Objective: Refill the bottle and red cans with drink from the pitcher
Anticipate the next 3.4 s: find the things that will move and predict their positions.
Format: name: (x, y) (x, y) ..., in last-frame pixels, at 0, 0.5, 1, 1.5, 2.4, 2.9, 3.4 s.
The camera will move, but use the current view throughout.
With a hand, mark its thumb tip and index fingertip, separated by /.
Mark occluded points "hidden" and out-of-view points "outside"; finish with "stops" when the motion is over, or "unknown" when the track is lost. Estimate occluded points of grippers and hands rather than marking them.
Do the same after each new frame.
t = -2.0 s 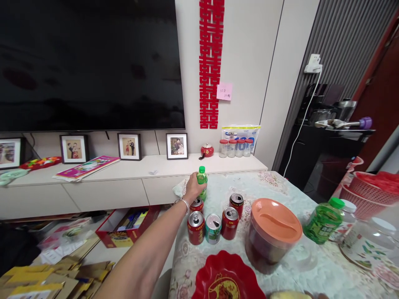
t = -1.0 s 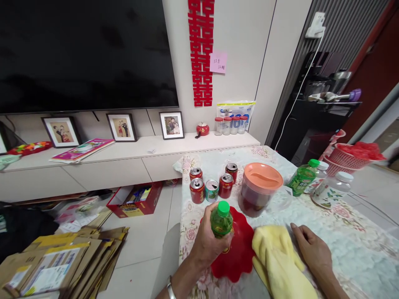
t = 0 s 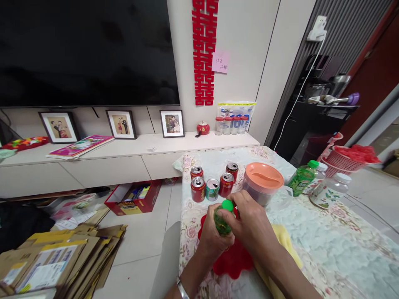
green bottle cap: (228, 206) (227, 207) (247, 205) (292, 221) (288, 227) stops
right hand: (224, 207)/(227, 207) (225, 211)/(221, 195) (245, 212)/(238, 194) (286, 216)/(286, 217) (287, 215)/(288, 213) (294, 197)/(285, 196) (286, 189)/(280, 191)

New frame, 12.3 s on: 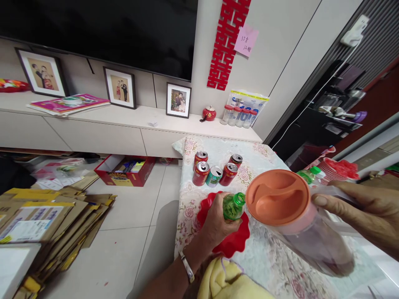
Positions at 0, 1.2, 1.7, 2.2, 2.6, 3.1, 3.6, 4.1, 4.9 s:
right hand: (315, 204)/(315, 204) (315, 204)/(311, 201) (314, 205)/(307, 197) (314, 204)/(310, 199) (314, 204)/(309, 200) (312, 202)/(308, 200) (312, 201)/(306, 198) (314, 204)/(308, 200) (312, 203)/(308, 202)

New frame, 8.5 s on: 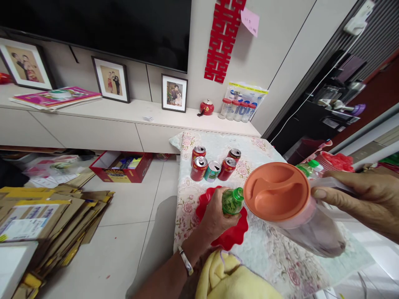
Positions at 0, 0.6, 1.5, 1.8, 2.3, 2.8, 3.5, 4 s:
right hand: (311, 194)/(309, 197) (310, 194)/(313, 202) (312, 195)/(312, 200) (310, 193)/(312, 201) (308, 192)/(311, 203) (312, 194)/(317, 206) (313, 195)/(312, 202) (312, 195)/(313, 201)

